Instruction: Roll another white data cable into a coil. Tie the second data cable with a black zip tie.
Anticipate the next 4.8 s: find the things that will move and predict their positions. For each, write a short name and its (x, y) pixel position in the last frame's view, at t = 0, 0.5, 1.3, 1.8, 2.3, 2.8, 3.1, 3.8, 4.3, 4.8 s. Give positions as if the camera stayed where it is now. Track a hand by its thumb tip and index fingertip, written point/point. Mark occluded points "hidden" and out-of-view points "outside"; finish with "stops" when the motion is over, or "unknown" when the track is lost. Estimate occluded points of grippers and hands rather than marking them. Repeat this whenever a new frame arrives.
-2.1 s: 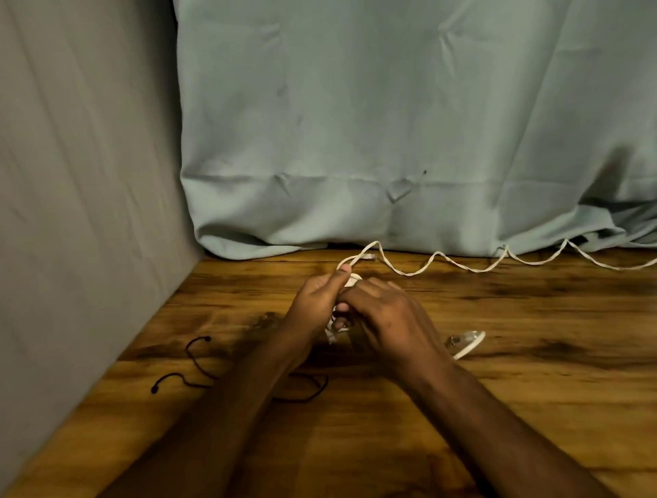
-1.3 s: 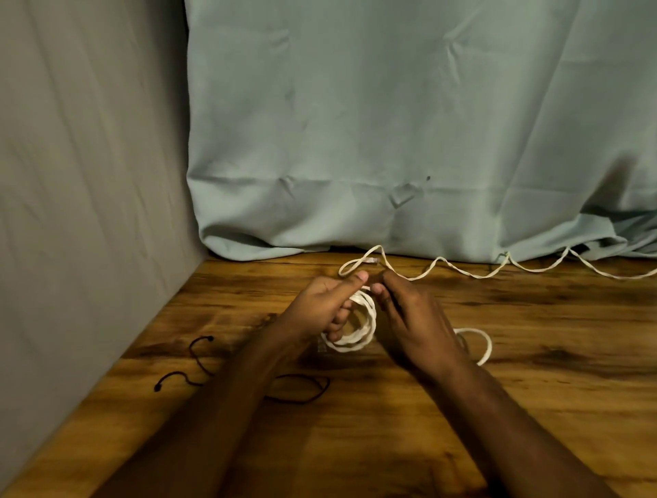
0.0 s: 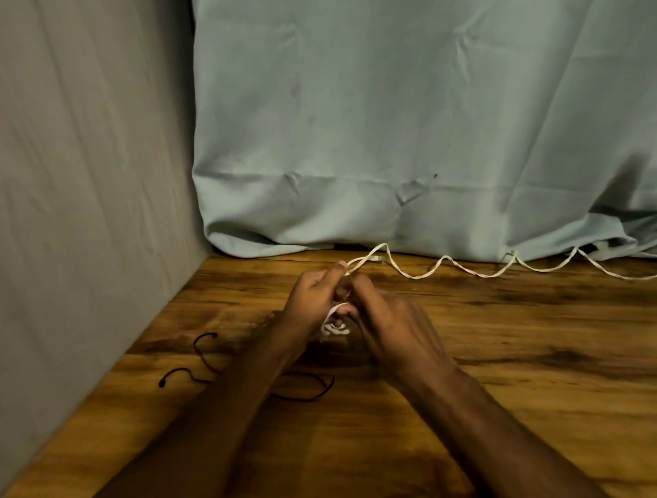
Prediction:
white data cable: (337, 318) (356, 307) (357, 324) (351, 311) (371, 317) (357, 321) (359, 321) (404, 296) (406, 289) (391, 297)
black zip tie: (217, 372) (217, 372) (217, 372) (217, 372) (217, 372) (217, 372) (256, 390) (388, 290) (404, 274) (392, 292)
left hand: (344, 262)/(352, 291) (354, 264)/(364, 302) (365, 261)/(362, 306) (348, 250)/(350, 282) (367, 264)/(368, 292) (314, 301)/(325, 301) (262, 383)/(271, 364) (382, 297)/(383, 293) (384, 291)/(383, 288) (384, 302)/(382, 303)
right hand: (338, 310)/(333, 290) (358, 291)/(368, 279) (361, 280)/(345, 313) (371, 259)/(347, 305) (391, 283)/(375, 306) (384, 278)/(366, 314) (386, 279)/(374, 310) (440, 265)/(420, 293) (441, 257)/(426, 298) (421, 258)/(391, 292)

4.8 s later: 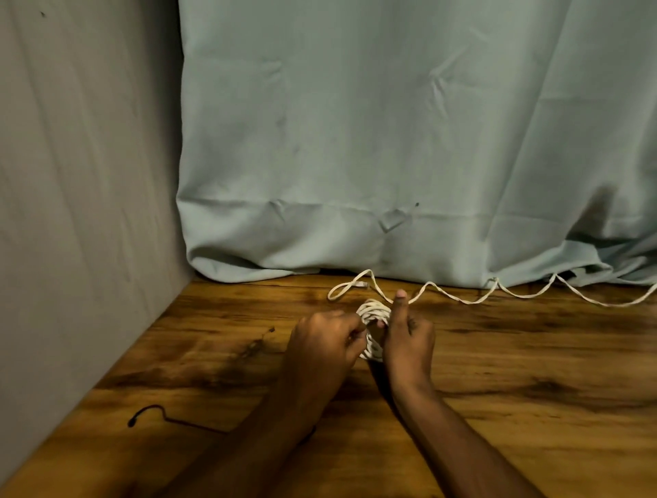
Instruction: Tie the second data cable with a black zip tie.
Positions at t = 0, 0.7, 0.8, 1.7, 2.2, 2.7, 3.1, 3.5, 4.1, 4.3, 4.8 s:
white data cable: (374, 327) (356, 311) (356, 312) (395, 329) (393, 329) (395, 329) (382, 331) (377, 333) (374, 333) (368, 337) (362, 338)
black zip tie: (372, 324) (364, 328) (365, 329) (370, 313) (364, 330) (363, 324) (352, 326) (349, 334) (339, 351) (336, 357) (334, 358)
left hand: (366, 332)/(364, 334) (364, 327)/(335, 315) (365, 328)/(336, 316) (318, 291)/(321, 286) (324, 320)/(330, 321) (303, 299)/(312, 309) (298, 269)/(296, 268) (303, 269)/(308, 267) (325, 286)/(332, 276) (330, 286)/(333, 280) (327, 293)/(329, 289)
right hand: (402, 288)/(374, 321) (384, 288)/(375, 300) (384, 289)/(377, 303) (414, 289)/(412, 293) (412, 290)/(409, 293) (414, 290)/(411, 294) (394, 293)/(391, 298) (388, 295)/(385, 298) (359, 304)/(360, 298) (346, 314)/(343, 304) (342, 319)/(340, 310)

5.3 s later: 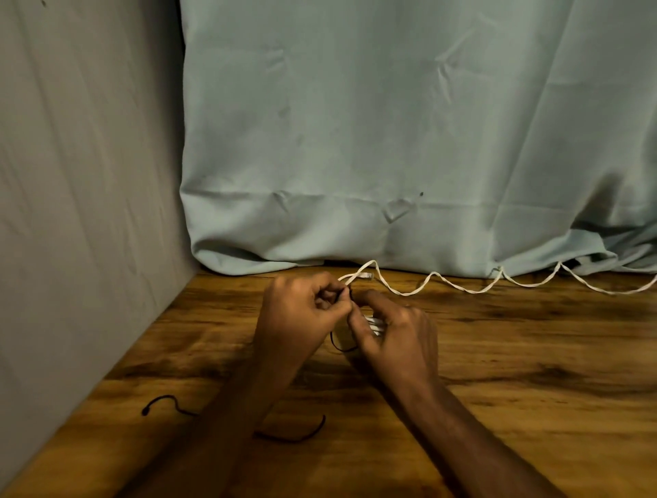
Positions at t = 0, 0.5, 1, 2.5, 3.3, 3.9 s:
white data cable: (375, 327) (370, 327) (359, 342) (367, 337) (358, 317) (370, 337)
black zip tie: (345, 350) (356, 339) (346, 336) (370, 292) (354, 235) (394, 271)
left hand: (348, 291)/(347, 289) (348, 284)/(353, 277) (349, 285)/(349, 279) (376, 315)/(356, 280) (342, 283)/(342, 291) (370, 304)/(369, 311)
right hand: (351, 306)/(351, 297) (359, 295)/(352, 285) (355, 292)/(353, 283) (376, 284)/(367, 294) (369, 293)/(364, 287) (370, 287)/(373, 291)

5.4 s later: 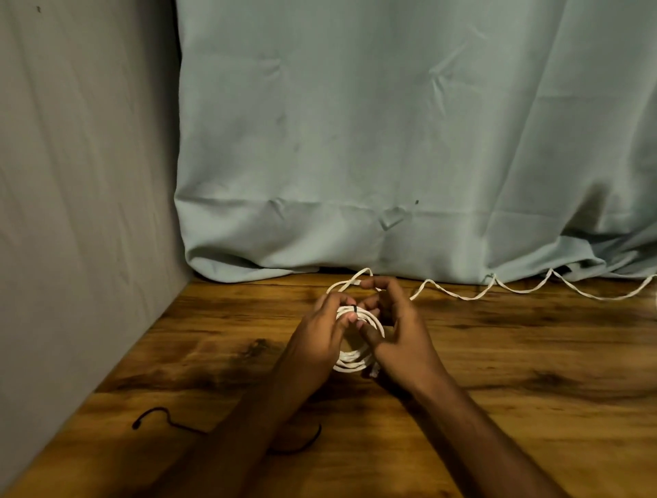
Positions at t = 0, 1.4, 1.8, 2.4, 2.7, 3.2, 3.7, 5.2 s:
white data cable: (355, 339) (351, 337) (338, 345) (351, 349) (359, 357) (360, 347) (369, 346) (346, 340)
black zip tie: (356, 309) (357, 309) (345, 322) (379, 303) (379, 302) (395, 288) (377, 317) hidden
left hand: (352, 311)/(357, 303) (352, 308)/(359, 300) (342, 313)/(342, 307) (351, 318)/(357, 307) (365, 330)/(368, 313) (364, 325)/(364, 320) (370, 324)/(373, 303) (344, 312)/(353, 321)
right hand: (356, 321)/(361, 286) (353, 322)/(364, 302) (347, 332)/(347, 311) (356, 309)/(358, 322) (363, 306)/(369, 321) (368, 301)/(372, 323) (361, 312)/(344, 316) (356, 317)/(355, 317)

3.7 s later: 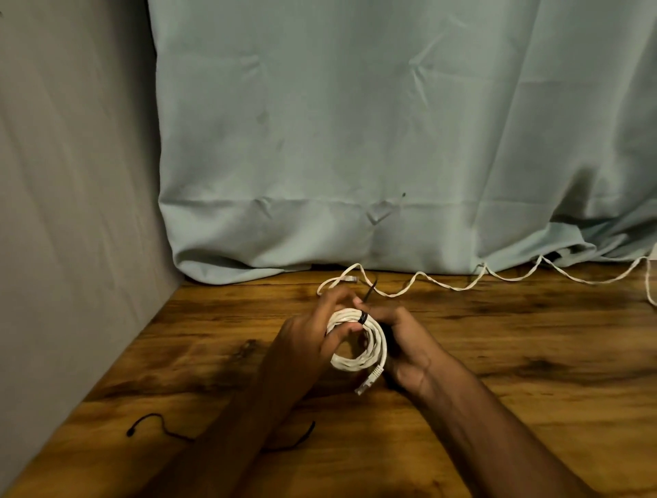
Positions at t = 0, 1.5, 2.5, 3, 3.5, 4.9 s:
white data cable: (357, 341) (335, 336) (364, 356) (359, 347) (339, 329) (330, 311)
black zip tie: (364, 312) hidden (367, 326) (365, 321) (333, 306) (335, 291)
left hand: (357, 319)/(360, 298) (333, 309)/(342, 317) (366, 333)/(353, 334) (361, 325)/(362, 294) (333, 302)/(338, 312) (332, 298)/(332, 290)
right hand: (349, 308)/(333, 312) (344, 313)/(343, 313) (355, 304)/(362, 317) (351, 316)/(345, 317) (343, 309)/(346, 295) (348, 295)/(354, 280)

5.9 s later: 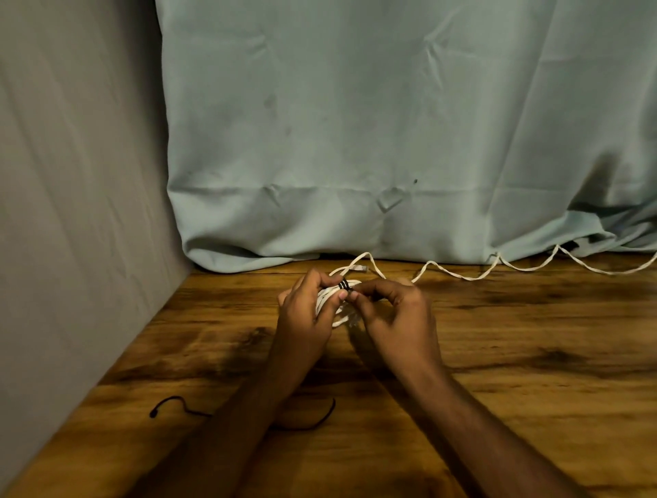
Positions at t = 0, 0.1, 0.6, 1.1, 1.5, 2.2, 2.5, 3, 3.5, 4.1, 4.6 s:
white data cable: (335, 305) (337, 305) (344, 312) (348, 317) (353, 314) (343, 299) (346, 297) (347, 296) (339, 304) (364, 289) (354, 297)
black zip tie: (344, 285) (347, 286) (350, 290) (351, 292) (356, 292) (352, 286) (356, 292) (353, 292) (329, 281) (362, 266) (351, 275)
left hand: (343, 288)/(338, 283) (344, 288)/(341, 283) (339, 291)/(346, 288) (340, 288)/(345, 288) (345, 299)/(349, 285) (344, 296)/(347, 288) (347, 299)/(352, 290) (344, 303)/(354, 293) (317, 280)/(326, 273) (337, 292)/(332, 284) (333, 303)/(330, 293)
right hand: (354, 293)/(349, 289) (357, 293)/(352, 288) (362, 291)/(361, 286) (361, 290)/(358, 283) (367, 296)/(364, 285) (349, 293)/(352, 295) (355, 300)/(358, 318) (347, 305)/(357, 324) (361, 291)/(343, 279) (388, 291)/(385, 278) (376, 303)/(373, 291)

